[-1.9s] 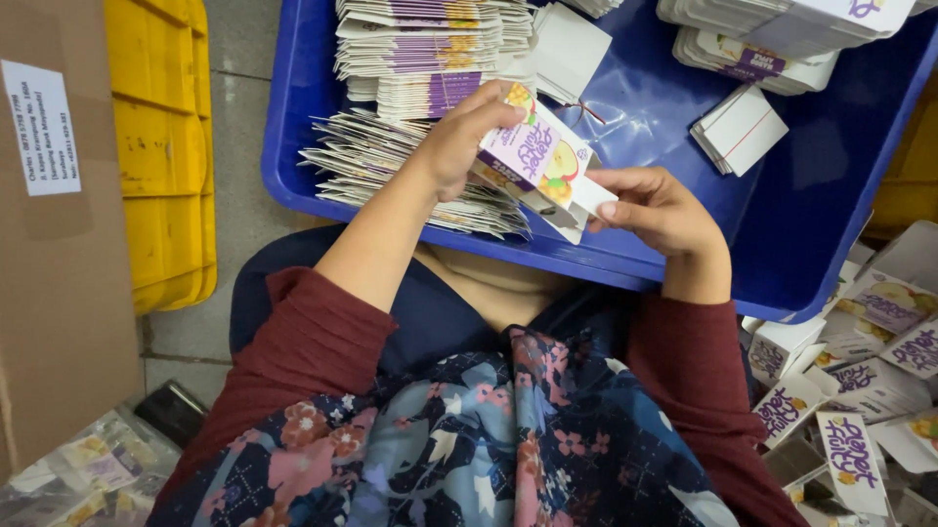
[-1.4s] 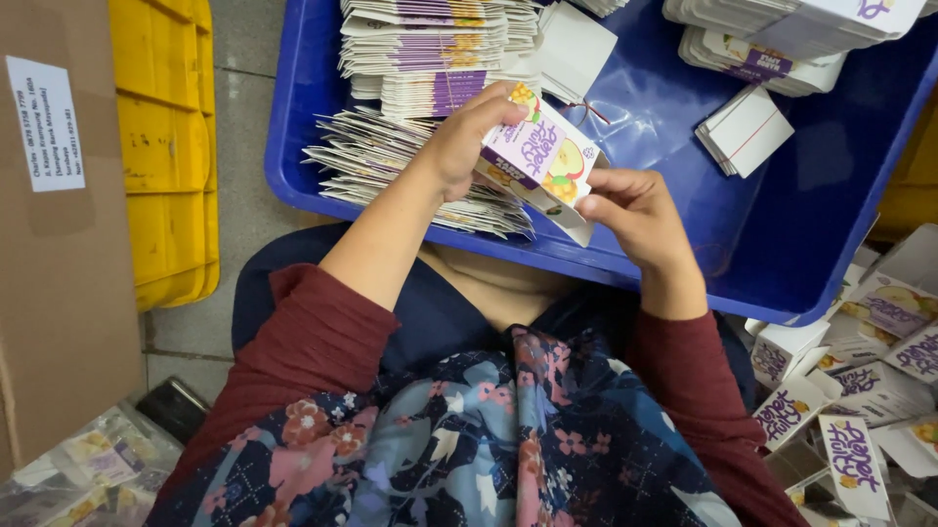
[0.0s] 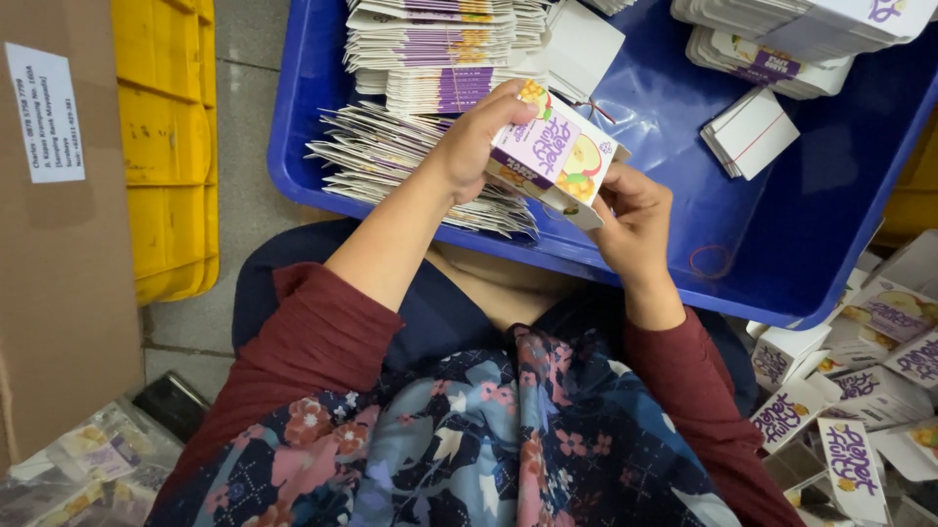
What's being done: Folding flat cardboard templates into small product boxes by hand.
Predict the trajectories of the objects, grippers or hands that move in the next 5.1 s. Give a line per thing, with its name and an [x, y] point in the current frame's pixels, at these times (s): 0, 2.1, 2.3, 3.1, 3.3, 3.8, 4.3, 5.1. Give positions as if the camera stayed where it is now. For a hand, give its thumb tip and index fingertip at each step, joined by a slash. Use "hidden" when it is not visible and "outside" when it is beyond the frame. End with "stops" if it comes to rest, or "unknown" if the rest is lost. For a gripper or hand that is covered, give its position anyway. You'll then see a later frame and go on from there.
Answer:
white and purple fruit-print box: hidden [466, 114] [474, 122] [456, 72] [474, 100] [517, 161] [535, 14] outside
left hand: [523, 112]/[549, 97] [437, 116]/[435, 106] [427, 124]/[430, 119] [387, 118]/[384, 107] [398, 142]/[402, 130] [438, 163]/[449, 165] [498, 11]/outside [635, 91]/outside

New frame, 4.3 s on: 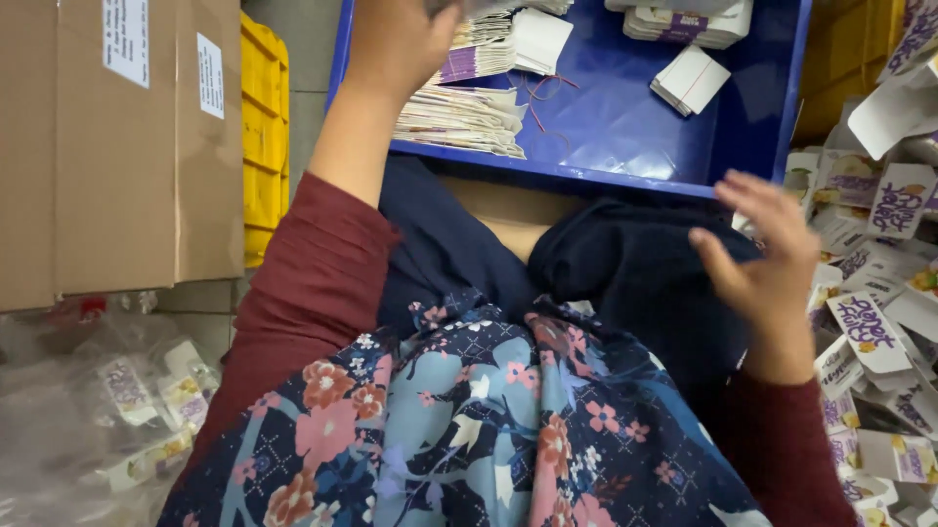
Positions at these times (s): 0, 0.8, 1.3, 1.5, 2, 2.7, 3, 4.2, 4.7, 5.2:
white and purple fruit-print box: [484, 7] [508, 0] [522, 17] [526, 28] [544, 32] [586, 48] [553, 8] [560, 60] stops
left hand: [461, 8]/outside [566, 65]/outside [500, 11]/outside [501, 15]/[530, 14] [500, 14]/[533, 24] [566, 133]/outside [554, 67]/[557, 30] [554, 54]/[550, 8] [564, 70]/[559, 34] [566, 75]/[558, 18]
right hand: [691, 232]/[719, 188] [549, 60]/[541, 34] [565, 50]/[570, 16] [544, 71]/[563, 20] [549, 77]/[560, 10] [534, 118]/[562, 53] [550, 66]/[570, 28] [553, 79]/[595, 39] [601, 51]/[659, 0] [590, 65]/[599, 43]

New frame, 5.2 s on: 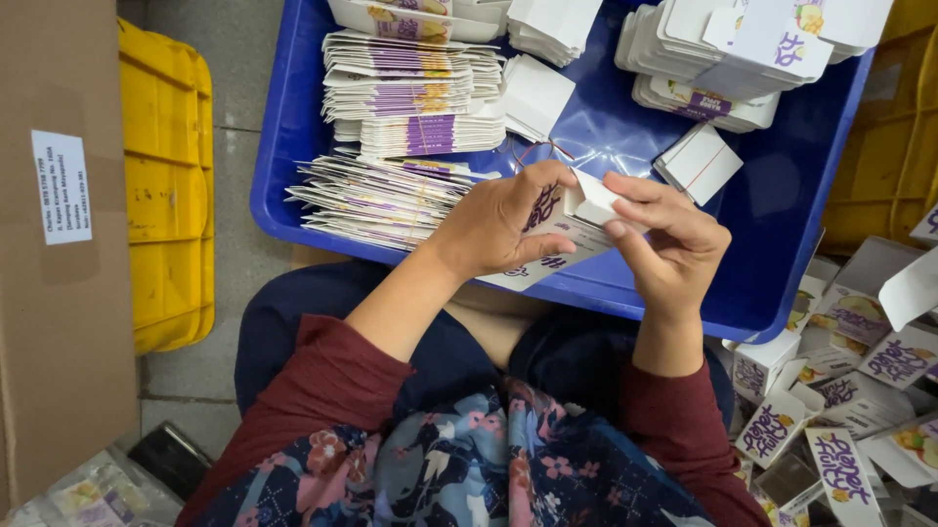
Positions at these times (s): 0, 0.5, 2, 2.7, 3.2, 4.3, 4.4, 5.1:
white and purple fruit-print box: [569, 227] [568, 225] [565, 240] [523, 191] [554, 219] [452, 88] [456, 92] [482, 104]
white cardboard insert: [538, 94] [538, 94] [538, 94] [538, 94] [538, 94] [557, 112] [562, 109] [605, 110]
white cardboard insert: hidden hidden hidden hidden hidden hidden [511, 85] [560, 107]
left hand: [577, 251]/[573, 178] [573, 247]/[569, 170] [569, 231]/[578, 174] [504, 140]/[510, 124] [549, 274]/[563, 197] [505, 134]/[440, 71] [506, 136]/[442, 74] [524, 157]/[470, 84]
right hand: [606, 227]/[620, 204] [598, 238]/[605, 212] [580, 240]/[613, 179] [570, 213]/[601, 158] [597, 250]/[589, 171] [578, 108]/[583, 123] [583, 110]/[588, 125] [624, 121]/[620, 113]

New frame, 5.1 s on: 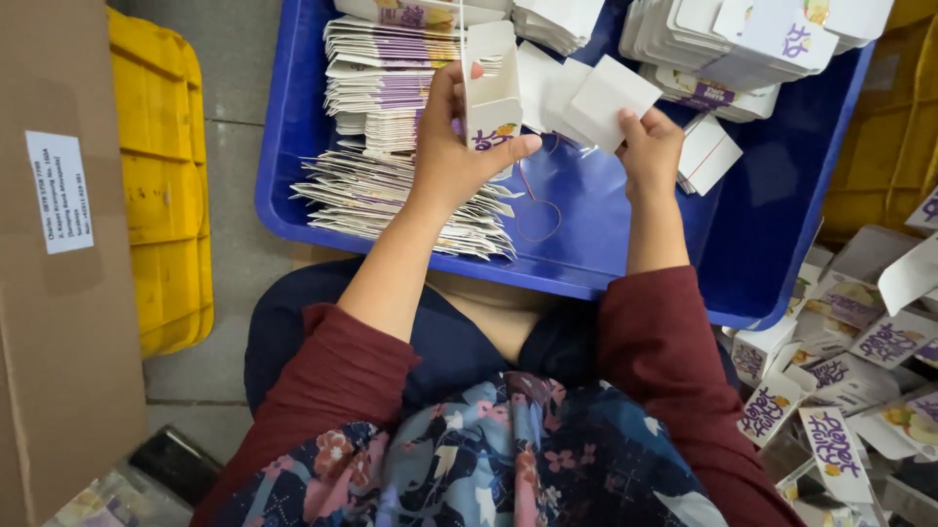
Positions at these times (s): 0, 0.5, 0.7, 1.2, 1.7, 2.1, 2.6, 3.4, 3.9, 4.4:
white and purple fruit-print box: [491, 95] [548, 178] [542, 174] [523, 172] [538, 202] [561, 158] [534, 174] [538, 188] [534, 185] [525, 130]
white cardboard insert: [611, 102] [628, 162] [618, 178] [697, 177] [620, 214] [643, 184] [586, 214] hidden hidden hidden
white cardboard insert: [566, 100] [601, 87] stops
left hand: [533, 149]/[480, 75] [549, 237]/[550, 189] [529, 246]/[536, 198] [516, 230]/[517, 190] [524, 253]/[537, 199] [532, 162]/[530, 89] [519, 135]/[517, 118] [524, 146]/[512, 144] [523, 139]/[516, 132] [473, 103]/[490, 82]
right hand: [626, 114]/[621, 106] [630, 173]/[673, 132] [560, 220]/[637, 127] [632, 205]/[682, 154] [592, 231]/[598, 201] [624, 192]/[622, 168] [586, 231]/[581, 195] [572, 223]/[560, 209] [562, 212]/[552, 205] [662, 172]/[671, 150]

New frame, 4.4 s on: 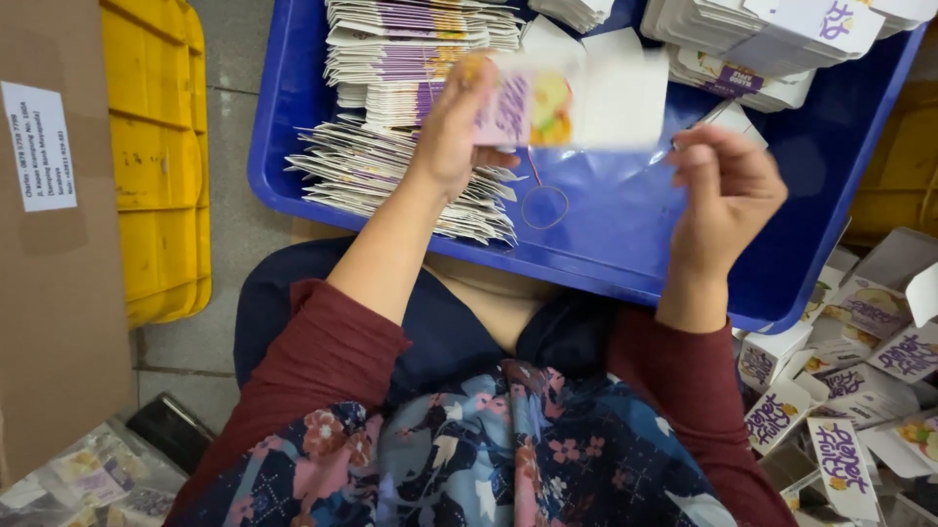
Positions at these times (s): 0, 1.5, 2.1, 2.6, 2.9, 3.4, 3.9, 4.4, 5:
white and purple fruit-print box: [539, 105] [933, 365] [813, 353] stops
white and purple fruit-print box: hidden hidden hidden hidden hidden [461, 133] [469, 136] [581, 87] [621, 149]
left hand: [485, 73]/[504, 52] [409, 159]/[433, 114] [424, 209]/[441, 111] [435, 206]/[448, 121] [434, 209]/[444, 111] [445, 142]/[445, 120] [419, 129]/[443, 107] [511, 74]/[527, 43] [608, 230]/[594, 112]
right hand: [683, 154]/[694, 130] [933, 299]/outside [452, 171]/[463, 181] [583, 174]/[593, 175] [561, 223]/[577, 221] [550, 212]/[562, 204] [595, 185]/[602, 185] [639, 184]/[622, 127] [636, 192]/[643, 135]

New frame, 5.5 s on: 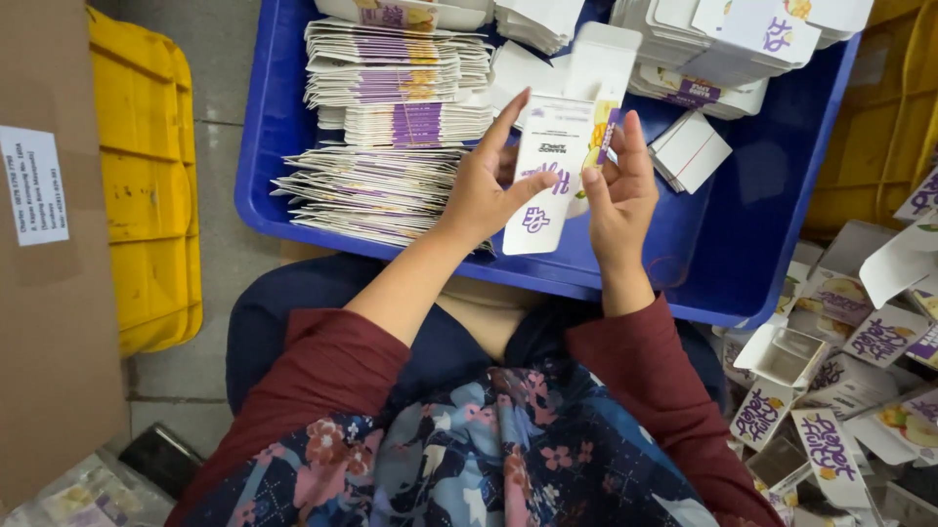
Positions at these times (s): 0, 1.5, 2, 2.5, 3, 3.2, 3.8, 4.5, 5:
white and purple fruit-print box: [564, 158] [558, 204] [548, 219] [548, 212] [548, 213] [546, 212] [536, 214] [551, 212] [565, 232]
left hand: [556, 187]/[524, 95] [569, 223]/[568, 145] [558, 239]/[569, 163] [561, 243]/[566, 144] [564, 244]/[574, 145] [566, 233]/[575, 140] [565, 228]/[574, 149] [557, 199]/[545, 130] [542, 270]/[559, 124]
right hand: [589, 171]/[634, 117] [642, 184]/[603, 161] [628, 186]/[617, 168] [603, 189]/[610, 172] [597, 188]/[604, 171] [596, 206]/[595, 171] [571, 208]/[583, 174] [612, 193]/[629, 135] [610, 216]/[582, 206]

